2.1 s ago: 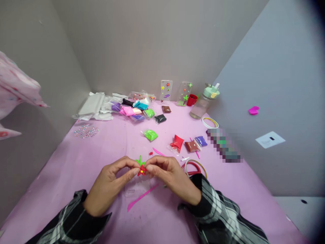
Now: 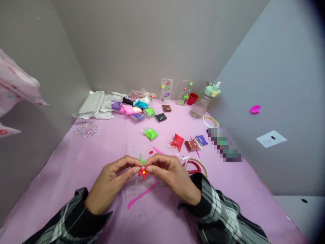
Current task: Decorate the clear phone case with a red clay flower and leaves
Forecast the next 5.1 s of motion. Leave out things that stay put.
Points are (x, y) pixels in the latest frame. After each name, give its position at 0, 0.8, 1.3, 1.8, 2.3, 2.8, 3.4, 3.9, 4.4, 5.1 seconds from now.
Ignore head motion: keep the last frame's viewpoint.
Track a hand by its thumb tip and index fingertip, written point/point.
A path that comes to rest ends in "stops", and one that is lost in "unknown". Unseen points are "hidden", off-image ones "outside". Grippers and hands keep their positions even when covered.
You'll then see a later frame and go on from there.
red clay flower: (144, 172) (143, 168) (141, 174) (142, 174) (142, 173) (140, 170) (143, 165) (142, 164) (144, 164) (141, 162)
left hand: (139, 167)/(141, 169) (137, 163)/(139, 164) (140, 166)/(141, 170) (141, 168)/(142, 170) (140, 167)/(140, 171) (138, 164)/(137, 168) (141, 169)/(139, 164) (139, 168)/(140, 162) (140, 169)/(142, 163) (137, 162)/(138, 162)
right hand: (145, 168)/(144, 169) (145, 167)/(144, 169) (142, 173)/(141, 174) (142, 173)/(142, 173) (143, 171)/(143, 170) (142, 172)/(143, 169) (147, 164)/(148, 165) (146, 166)/(147, 161) (142, 175)/(145, 170) (146, 164)/(144, 163)

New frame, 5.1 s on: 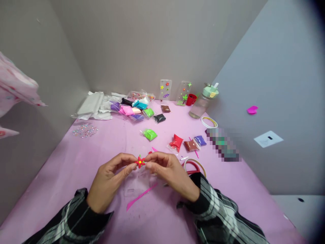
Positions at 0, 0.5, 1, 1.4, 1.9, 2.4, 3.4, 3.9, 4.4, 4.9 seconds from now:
red clay flower: (140, 162) (140, 152) stops
left hand: (136, 162)/(137, 162) (137, 150)/(138, 151) (139, 151)/(140, 152) stops
right hand: (145, 164)/(143, 164) (147, 155)/(146, 153) (144, 156)/(145, 154) (143, 155)/(145, 156) (143, 154)/(144, 156) (142, 156)/(143, 155) (143, 156)/(144, 156) (143, 153)/(142, 154) (143, 153)/(141, 155) (142, 155)/(140, 157)

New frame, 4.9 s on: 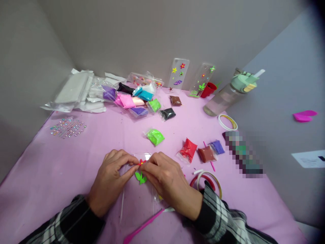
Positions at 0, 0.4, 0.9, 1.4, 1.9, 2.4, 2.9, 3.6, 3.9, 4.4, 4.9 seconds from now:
red clay flower: (142, 163) (142, 163) (142, 164) (141, 164) (142, 164) (141, 161) (140, 166) (141, 168) (141, 168) (144, 168) (143, 170)
green clay stem with leaves: (141, 178) (141, 178) (141, 178) (141, 178) (141, 178) (140, 174) (139, 180) (141, 181) (141, 181) (144, 183) (146, 186)
clear phone case: (139, 191) (139, 191) (139, 191) (139, 191) (139, 189) (136, 185) (136, 188) (137, 189) (137, 189) (138, 191) (139, 193)
left hand: (138, 164)/(139, 165) (137, 163)/(139, 166) (137, 164)/(139, 166) (138, 164)/(139, 167) (130, 161)/(133, 150) (129, 156)/(125, 145) (139, 163)/(136, 152) (135, 161)/(135, 153) (137, 163)/(134, 153) (144, 171)/(137, 152) (148, 173)/(139, 151)
right hand: (144, 170)/(141, 172) (144, 170)/(142, 173) (148, 166)/(142, 168) (148, 166)/(145, 171) (154, 163)/(149, 159) (152, 163)/(148, 146) (144, 173)/(142, 159) (145, 176)/(145, 170) (144, 174)/(145, 168) (143, 176)/(145, 173) (143, 170)/(145, 170)

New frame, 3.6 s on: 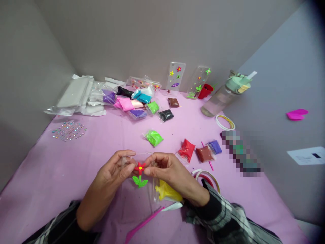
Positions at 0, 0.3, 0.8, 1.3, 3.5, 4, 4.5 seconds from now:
green clay stem with leaves: (140, 181) (140, 181) (143, 183) (145, 186) (139, 178) stops
clear phone case: (136, 188) (136, 188) (138, 190) (138, 193) (136, 182) stops
left hand: (134, 161)/(134, 154) (136, 163)/(133, 154) (143, 171)/(136, 153) (146, 172)/(138, 152) unknown
right hand: (143, 175)/(144, 170) (142, 173)/(144, 168) (141, 175)/(143, 172) (141, 169)/(144, 170) (181, 165)/(181, 168) (182, 159)/(184, 164) (186, 158)/(184, 161)

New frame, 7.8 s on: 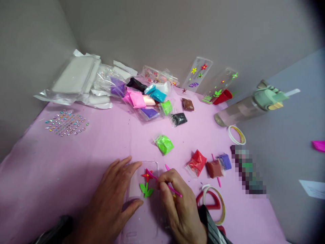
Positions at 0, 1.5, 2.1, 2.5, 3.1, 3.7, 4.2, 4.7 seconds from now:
pink sculpting tool: (164, 182) (161, 182) (166, 178) (176, 185) (161, 189) (157, 190) (181, 180) (174, 189)
right hand: (165, 184)/(158, 190) (160, 182)/(153, 188) (166, 176)/(159, 185) (174, 183)/(166, 187) (157, 190)/(153, 188) (156, 192)/(148, 188) (182, 180)/(175, 182) (177, 192)/(170, 193)

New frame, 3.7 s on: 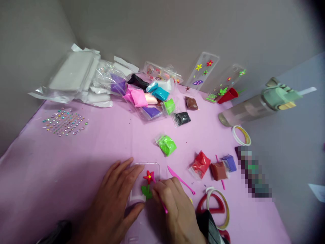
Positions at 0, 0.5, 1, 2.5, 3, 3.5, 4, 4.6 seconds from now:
red clay flower: (149, 177) (149, 177) (149, 177) (152, 177) (152, 185) (152, 183) (155, 172) (155, 172)
green clay stem with leaves: (147, 192) (147, 192) (147, 192) (148, 190) (150, 200) (150, 198) (152, 187) (153, 188)
pink sculpting tool: (159, 196) (185, 185) (178, 194) (181, 187) (179, 186) (177, 184) (189, 189) (175, 183)
left hand: (138, 196)/(144, 168) (139, 195)/(144, 168) (139, 195)/(145, 168) (139, 198)/(144, 169) (138, 200)/(145, 171) (141, 199)/(140, 198) (139, 197)/(141, 191) (142, 188)/(146, 188)
right hand: (159, 199)/(150, 192) (187, 185)/(179, 187) (180, 197)/(173, 198) (184, 188)/(178, 192) (183, 181)/(178, 186) (182, 181)/(177, 186) (196, 185)/(189, 190) (178, 180)/(174, 185)

